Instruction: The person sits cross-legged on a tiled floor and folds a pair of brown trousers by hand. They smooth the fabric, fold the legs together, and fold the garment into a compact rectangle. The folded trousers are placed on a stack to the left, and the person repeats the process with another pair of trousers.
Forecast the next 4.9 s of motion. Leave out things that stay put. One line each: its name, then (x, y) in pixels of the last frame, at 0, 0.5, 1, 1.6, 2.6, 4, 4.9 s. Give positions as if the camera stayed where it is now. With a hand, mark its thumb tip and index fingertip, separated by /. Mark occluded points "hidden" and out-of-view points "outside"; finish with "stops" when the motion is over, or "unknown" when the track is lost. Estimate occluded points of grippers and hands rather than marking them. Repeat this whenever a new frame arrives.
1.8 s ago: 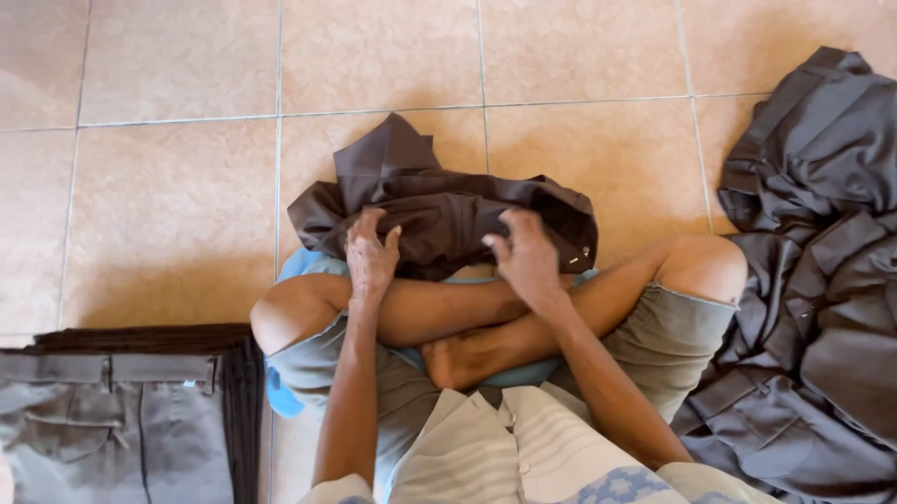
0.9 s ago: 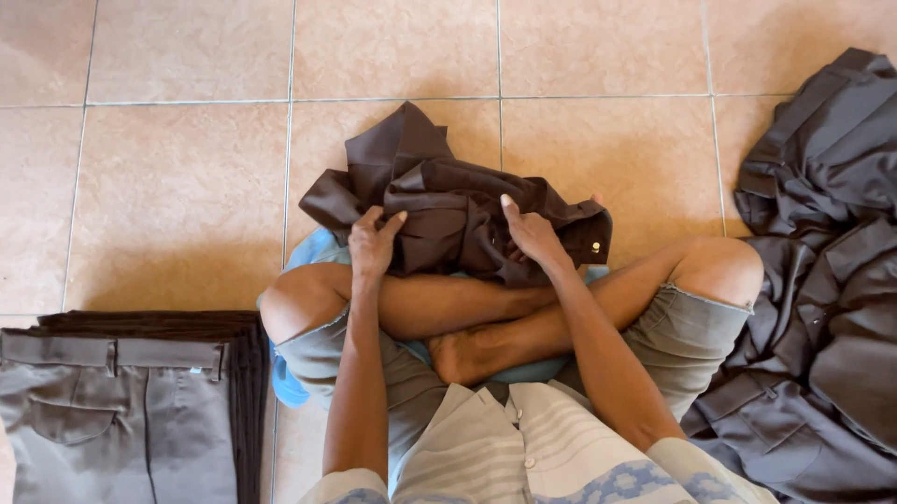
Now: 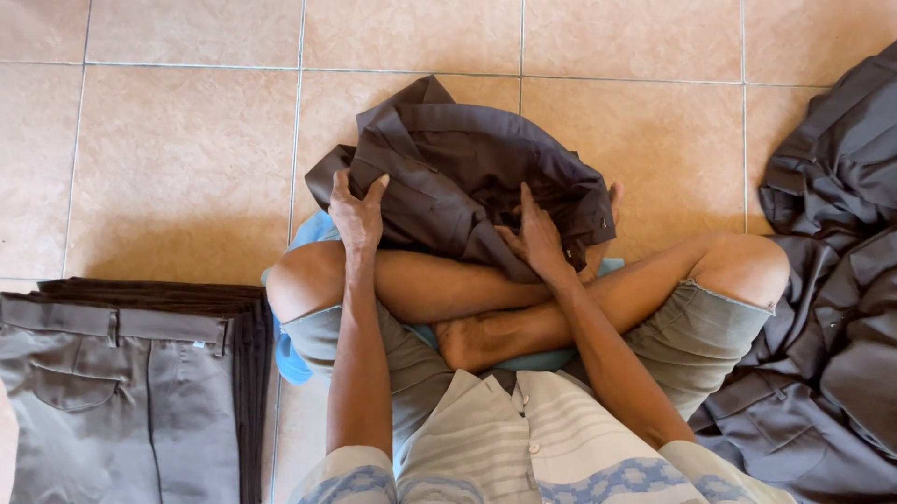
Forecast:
brown trousers: (455, 179) (439, 140) (460, 153) (460, 155) (429, 157) (406, 165) (381, 142)
left hand: (384, 178)/(360, 171) (328, 19)/outside (453, 191)/(403, 166) (493, 218)/(456, 164) (311, 177)/(317, 175) (509, 194)/(489, 148) (294, 148)/(291, 160)
right hand: (498, 228)/(525, 184) (548, 166)/(530, 196) (526, 206)/(544, 193) (534, 218)/(523, 192) (536, 241)/(539, 166) (506, 166)/(486, 148) (462, 174)/(464, 166)

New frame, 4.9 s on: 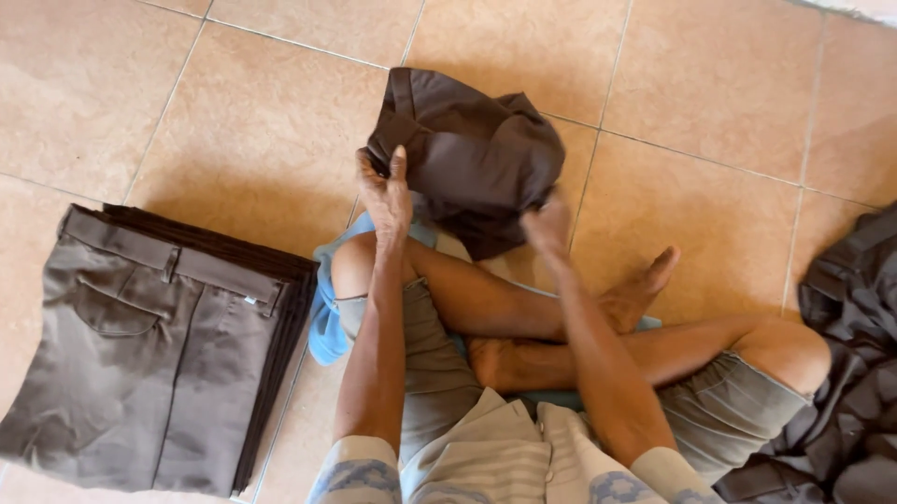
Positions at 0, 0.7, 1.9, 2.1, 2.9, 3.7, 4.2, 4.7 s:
brown trousers: (469, 157) (508, 176) (498, 181) (489, 183) (495, 178) (501, 172) stops
left hand: (400, 142)/(393, 152) (338, 164)/(328, 171) (310, 172)/(285, 185) (302, 168)/(274, 192) (297, 172)/(269, 198) (306, 175)/(296, 179) stops
right hand: (529, 205)/(530, 198) (575, 280)/(612, 226) (601, 251)/(613, 246) (611, 238)/(618, 227) (594, 246)/(596, 225) (628, 236)/(627, 211) (641, 231)/(633, 223) (675, 240)/(628, 219)

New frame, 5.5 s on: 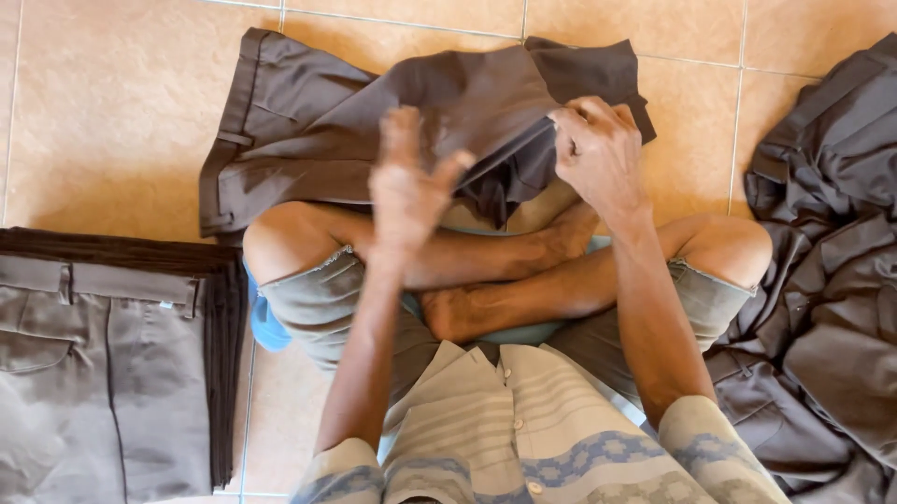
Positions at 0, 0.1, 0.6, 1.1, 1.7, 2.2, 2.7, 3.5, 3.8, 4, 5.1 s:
brown trousers: (435, 123) (412, 119) (375, 77) (383, 89) (423, 108) (421, 97) (374, 91) (386, 80) (373, 89) (374, 91) (341, 86)
left hand: (450, 148)/(397, 104) (487, 163)/(450, 114) (238, 26)/outside outside (307, 171)/(289, 157) (371, 167)/(360, 134) (322, 158)/(311, 127) (372, 167)/(375, 155) (381, 150)/(383, 154) (383, 150)/(389, 159) (413, 182)/(422, 132)
right hand: (577, 124)/(555, 122) (573, 112)/(547, 107) (485, 117)/(491, 120) (585, 95)/(576, 71) (549, 191)/(547, 175) (532, 185)/(537, 173) (573, 153)/(594, 150) (594, 140)/(609, 142) (576, 141)/(590, 138) (590, 129)/(606, 131) (513, 87)/(514, 76)

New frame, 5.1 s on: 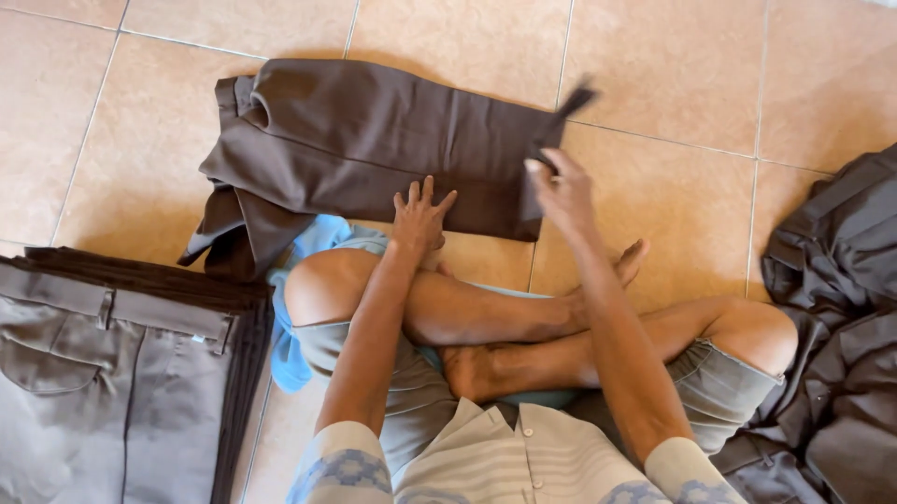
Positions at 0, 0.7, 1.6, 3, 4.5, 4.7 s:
brown trousers: (385, 147) (410, 154) (442, 160) (446, 174) (435, 163) (435, 161)
left hand: (439, 237)/(453, 193) (452, 229)/(455, 199) (439, 218)/(432, 183) (432, 219)/(409, 172) (471, 202)/(462, 201) (467, 200)/(461, 200)
right hand: (545, 164)/(546, 154) (602, 196)/(613, 196) (619, 207)/(622, 200) (654, 200)/(660, 210) (622, 199)/(629, 203) (621, 198)/(629, 204)

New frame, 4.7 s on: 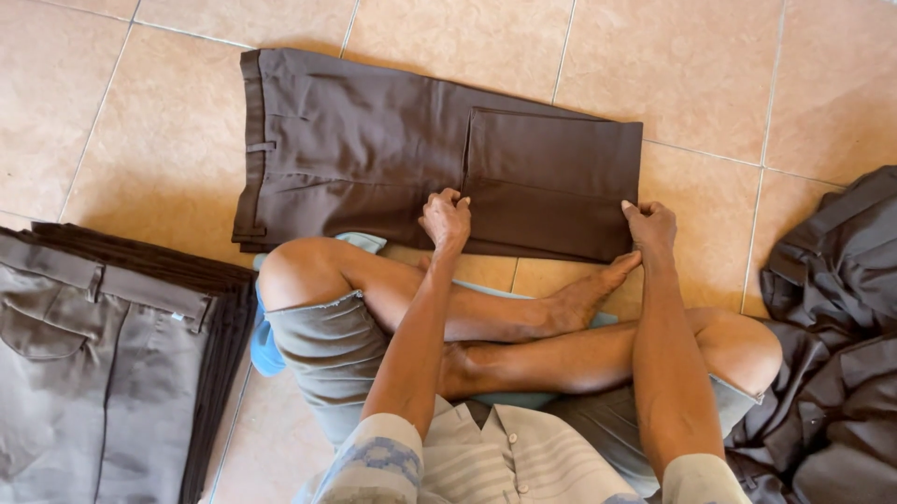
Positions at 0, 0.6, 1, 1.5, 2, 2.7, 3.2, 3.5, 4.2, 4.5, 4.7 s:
brown trousers: (435, 161) (438, 164) (435, 175) (409, 165) (460, 169) (430, 165) (499, 167) stops
left hand: (465, 201)/(458, 200) (473, 215)/(478, 196) (492, 194)/(489, 189) (478, 199)/(459, 194) (549, 186)/(542, 168) (335, 172)/(335, 174) (420, 183)/(413, 183) (405, 194)/(383, 173) (451, 206)/(432, 175) stops
right hand: (623, 205)/(632, 211) (643, 192)/(649, 191) (586, 155)/(601, 147) (543, 219)/(558, 219) (626, 213)/(610, 225) (519, 200)/(525, 209) (577, 205)/(586, 214) (574, 208)/(593, 216) (528, 170)/(548, 146) (548, 172)/(584, 150) (512, 202)/(545, 172)

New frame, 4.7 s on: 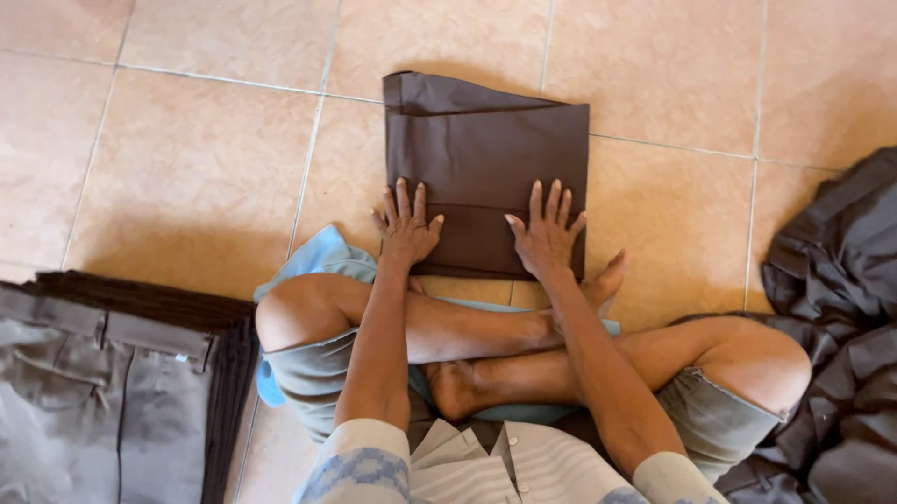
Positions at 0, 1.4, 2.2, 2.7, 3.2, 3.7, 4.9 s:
brown trousers: (485, 179) (512, 185) (477, 144) (483, 153) (486, 166) (500, 174) (503, 166)
left hand: (443, 218)/(421, 186) (472, 264)/(452, 239) (484, 297)/(487, 278) (388, 209)/(373, 204) (433, 234)/(406, 230) (453, 267)/(455, 267) (385, 204)/(370, 193)
right hand: (507, 212)/(539, 179) (446, 215)/(462, 198) (550, 182)/(572, 168) (559, 217)/(570, 218) (566, 210)/(602, 184) (579, 196)/(598, 163) (513, 280)/(529, 282)

